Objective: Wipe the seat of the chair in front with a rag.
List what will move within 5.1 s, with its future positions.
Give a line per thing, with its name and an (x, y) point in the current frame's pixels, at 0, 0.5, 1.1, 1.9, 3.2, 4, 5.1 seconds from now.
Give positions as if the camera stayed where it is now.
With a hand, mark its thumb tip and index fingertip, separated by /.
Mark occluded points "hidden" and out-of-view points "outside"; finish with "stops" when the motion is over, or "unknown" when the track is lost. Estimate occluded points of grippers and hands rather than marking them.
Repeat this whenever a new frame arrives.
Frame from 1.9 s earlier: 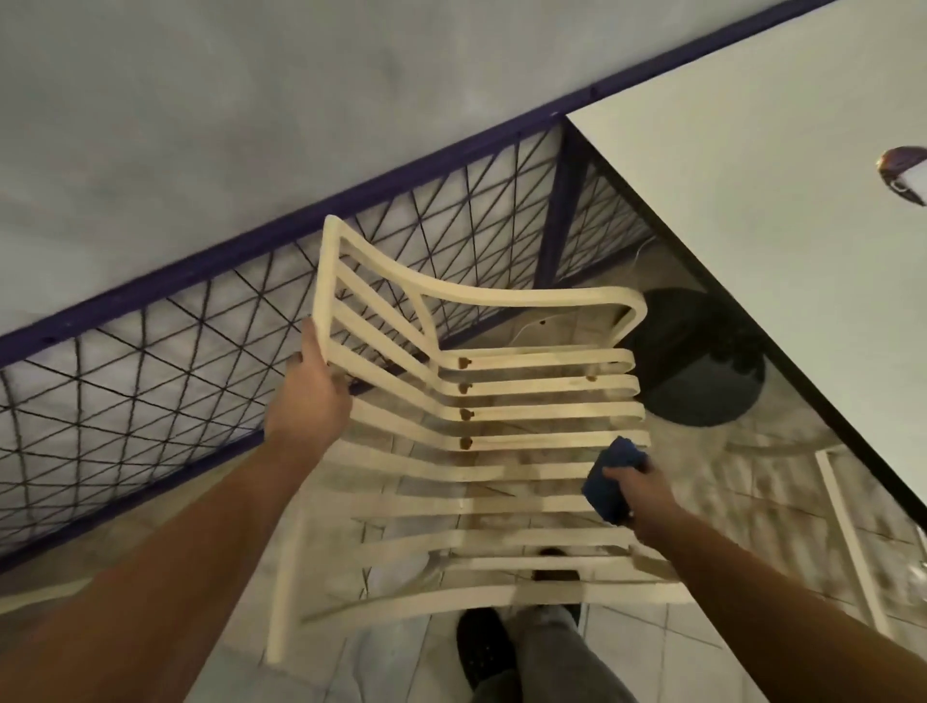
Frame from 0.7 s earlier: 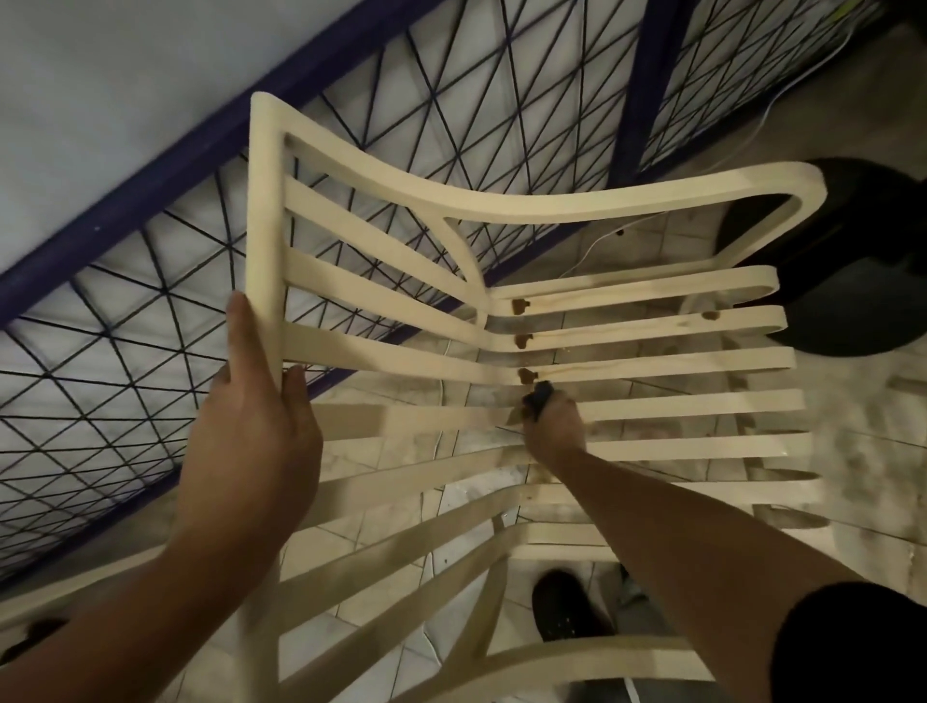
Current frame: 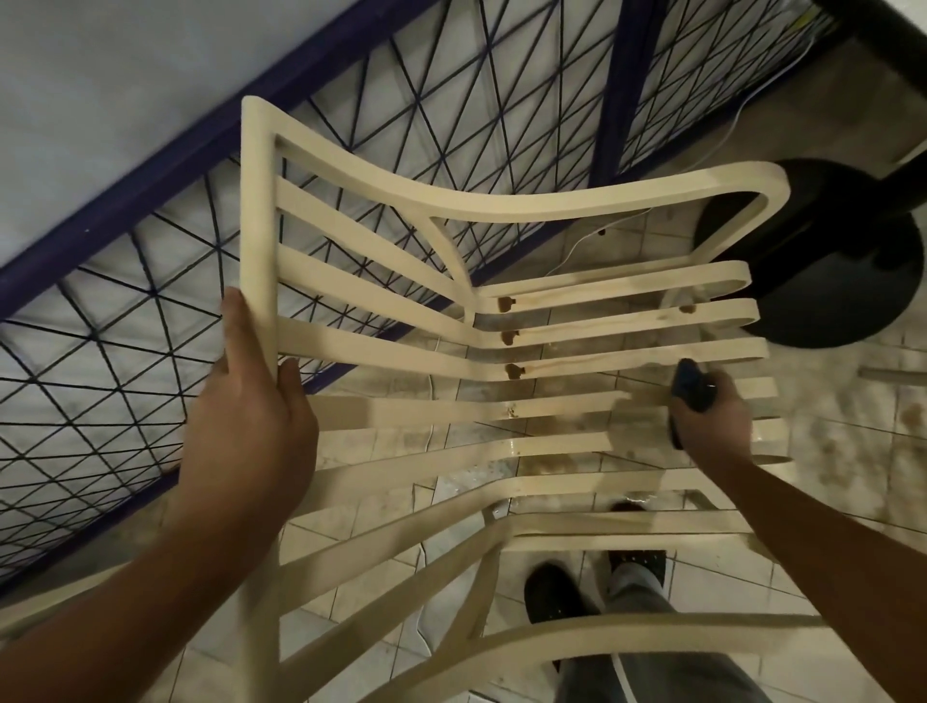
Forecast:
blue rag: (690, 394) (540, 423) (581, 449) (508, 496) (545, 446) (718, 384) (566, 385)
right hand: (673, 405)/(692, 385) (540, 440)/(545, 417) (581, 447)/(574, 433) (504, 490)/(505, 482) (540, 453)/(542, 443) (704, 396)/(717, 387) (566, 397)/(563, 400)

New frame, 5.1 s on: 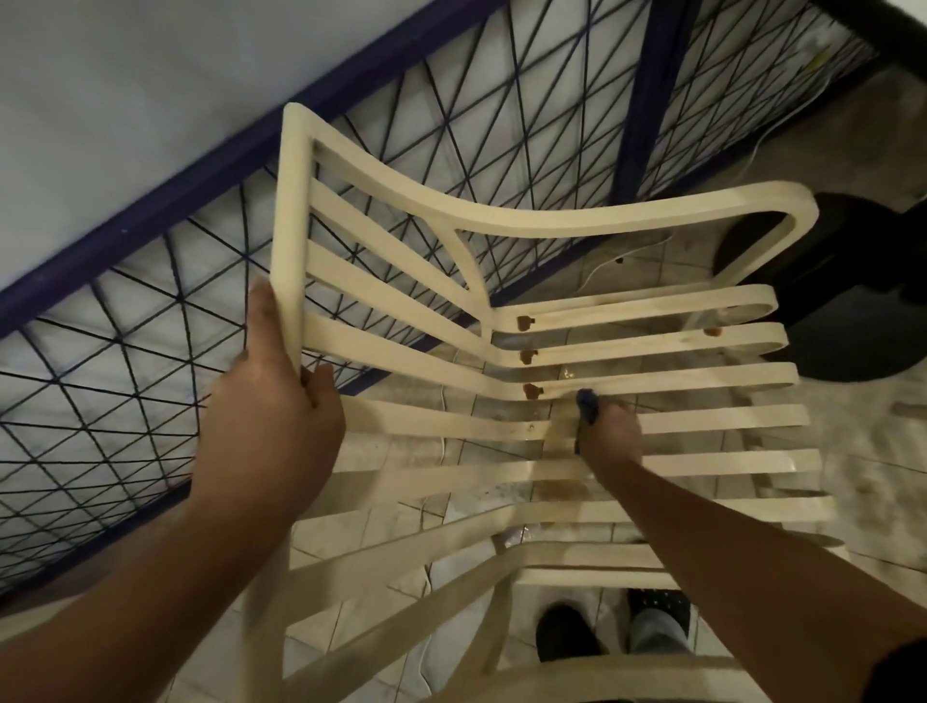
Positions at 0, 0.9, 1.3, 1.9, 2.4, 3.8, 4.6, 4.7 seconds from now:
blue rag: (587, 406) (539, 407) (710, 414) (512, 429) (504, 420) (694, 455) (761, 430) (800, 419)
left hand: (327, 361)/(266, 276) (327, 356)/(265, 272) (327, 358)/(258, 275) (322, 358)/(257, 275) (323, 358)/(260, 275) (352, 374)/(318, 287) (533, 471)/(517, 413) (545, 477)/(518, 414)
right hand: (586, 419)/(583, 422) (543, 421)/(548, 405) (692, 420)/(707, 414) (503, 423)/(513, 416) (501, 416)/(509, 405) (715, 441)/(693, 431) (765, 426)/(771, 419) (811, 411)/(826, 412)

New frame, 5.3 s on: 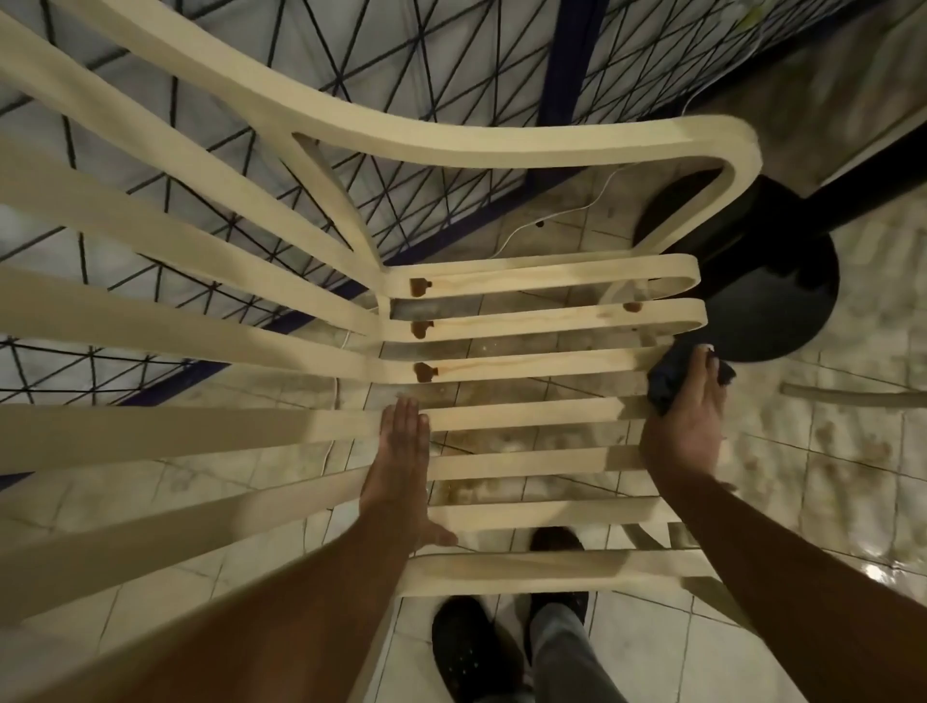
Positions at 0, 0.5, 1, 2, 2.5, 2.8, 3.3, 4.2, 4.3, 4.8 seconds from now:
blue rag: (681, 377) (487, 389) (568, 380) (480, 386) (611, 376) (528, 385) (509, 384) (523, 377) (542, 377) (404, 373)
left hand: (464, 526)/(418, 406) (464, 524)/(423, 407) (464, 521)/(429, 416) (467, 517)/(427, 416) (463, 514)/(424, 422) (464, 512)/(427, 422) (462, 513)/(426, 421) (462, 511)/(428, 421) (462, 512)/(428, 421) (439, 492)/(426, 448)
right hand: (658, 401)/(694, 347) (481, 422)/(473, 360) (565, 417)/(561, 357) (485, 417)/(469, 354) (612, 421)/(610, 356) (518, 419)/(513, 361) (520, 419)/(507, 359) (531, 417)/(529, 355) (547, 421)/(550, 358) (410, 404)/(404, 345)

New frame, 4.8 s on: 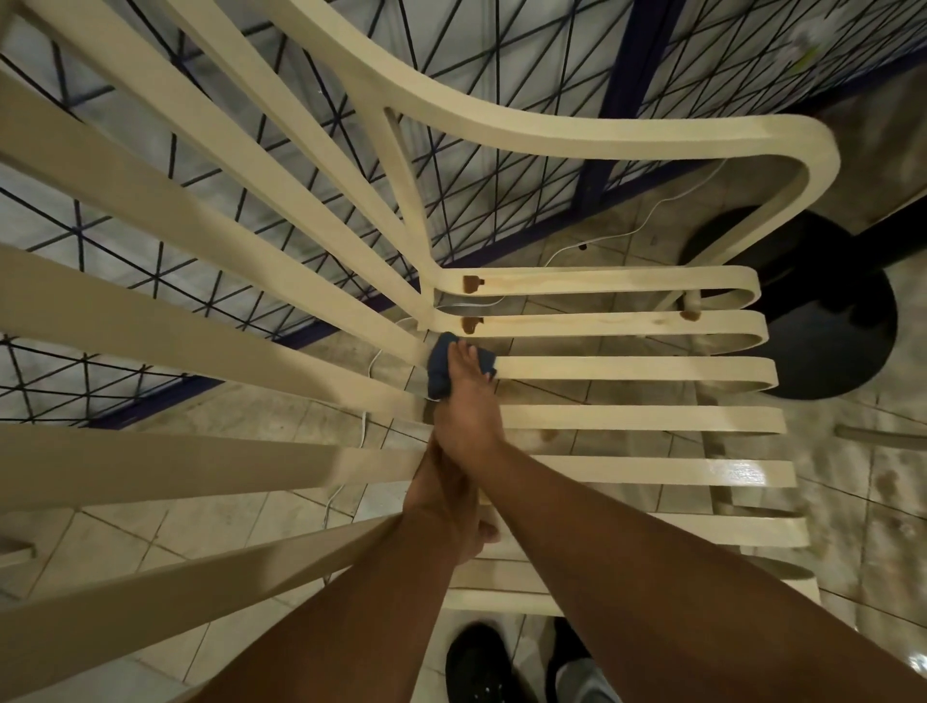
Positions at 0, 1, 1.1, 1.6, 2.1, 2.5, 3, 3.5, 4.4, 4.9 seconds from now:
blue rag: (452, 364) (486, 373) (443, 363) (459, 368) (554, 357) (556, 362) (517, 355) (652, 368) (699, 367) (743, 325)
left hand: (479, 490)/(467, 445) (486, 505)/(460, 436) (489, 519)/(470, 454) (507, 518)/(483, 425) (506, 513)/(475, 415) (507, 511)/(476, 414) (507, 515)/(477, 417) (506, 517)/(477, 419) (510, 522)/(477, 420) (509, 524)/(487, 425)
right hand: (455, 395)/(455, 336) (484, 404)/(479, 348) (451, 388)/(440, 356) (438, 350)/(465, 352) (547, 360)/(564, 351) (548, 367)/(562, 365) (523, 367)/(536, 351) (645, 380)/(650, 363) (703, 381)/(721, 349) (730, 355)/(754, 298)

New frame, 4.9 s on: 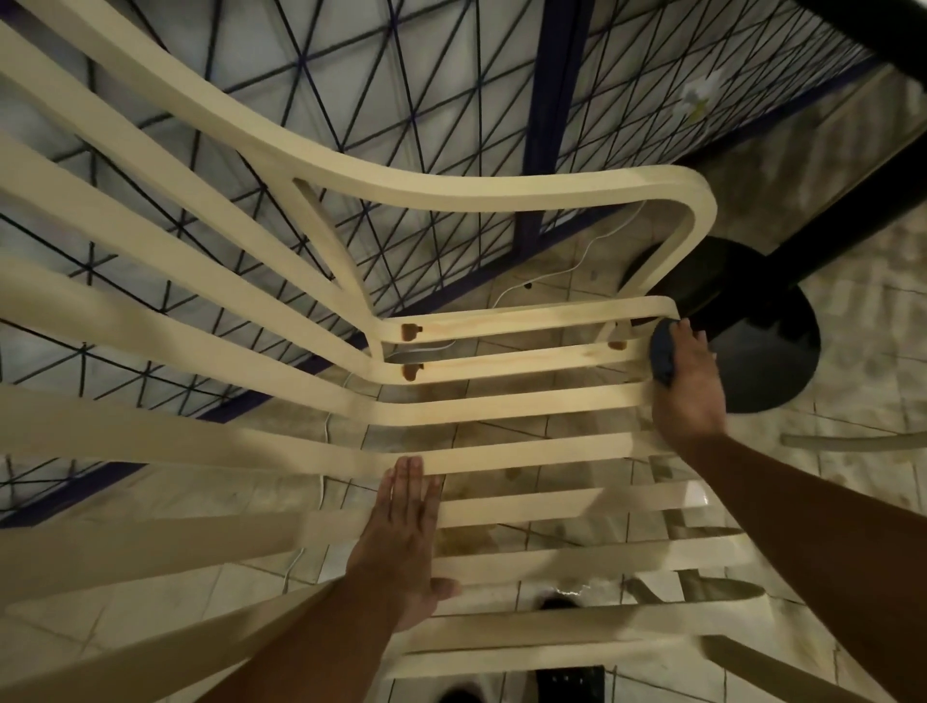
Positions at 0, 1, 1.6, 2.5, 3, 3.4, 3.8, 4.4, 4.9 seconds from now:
blue rag: (665, 351) (586, 353) (576, 357) (492, 369) (480, 377) (435, 374) (409, 355) (486, 358) (589, 349)
left hand: (461, 575)/(431, 472) (465, 573)/(435, 468) (462, 575)/(436, 447) stops
right hand: (657, 380)/(671, 325) (616, 375)/(593, 317) (594, 390)/(587, 325) (498, 408)/(492, 341) (502, 404)/(485, 343) (446, 410)/(433, 346) (407, 339)/(407, 338) (477, 351)/(492, 353) (589, 346)/(616, 321)

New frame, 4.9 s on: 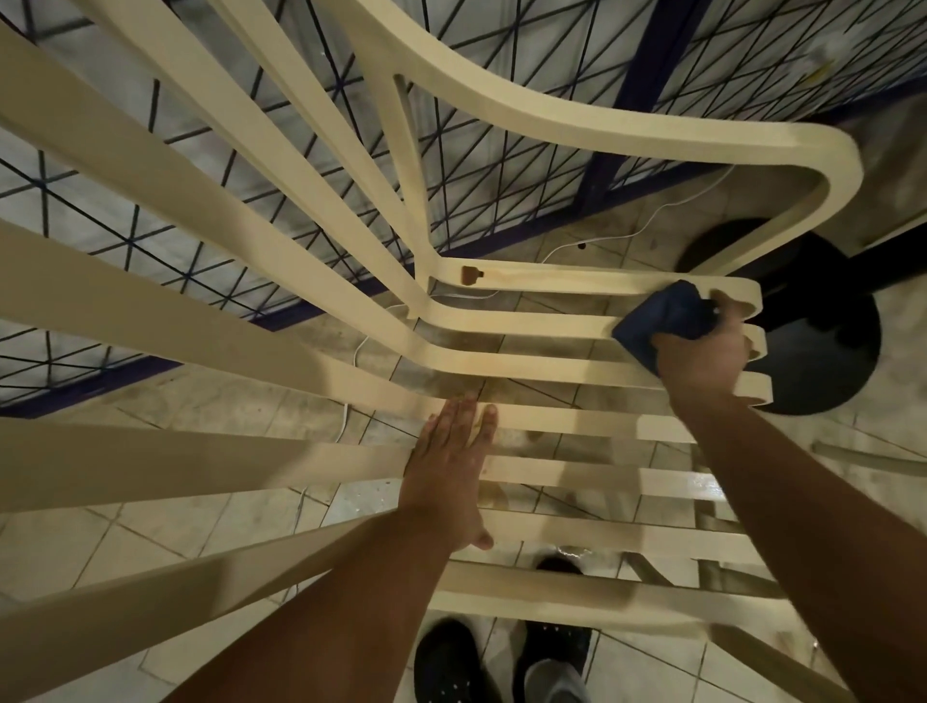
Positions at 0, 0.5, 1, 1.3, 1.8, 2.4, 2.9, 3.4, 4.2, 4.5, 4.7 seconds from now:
blue rag: (663, 325) (560, 303) (586, 310) (676, 313) (455, 302) (700, 295) (481, 289) (515, 289) (477, 275) (611, 281) (703, 280)
right hand: (666, 322)/(700, 299) (529, 310)/(565, 287) (576, 334)/(592, 292) (645, 336)/(668, 297) (457, 344)/(458, 287) (671, 310)/(700, 277) (459, 315)/(477, 274) (512, 315)/(526, 272) (474, 295)/(480, 257) (595, 300)/(616, 264) (672, 300)/(715, 272)

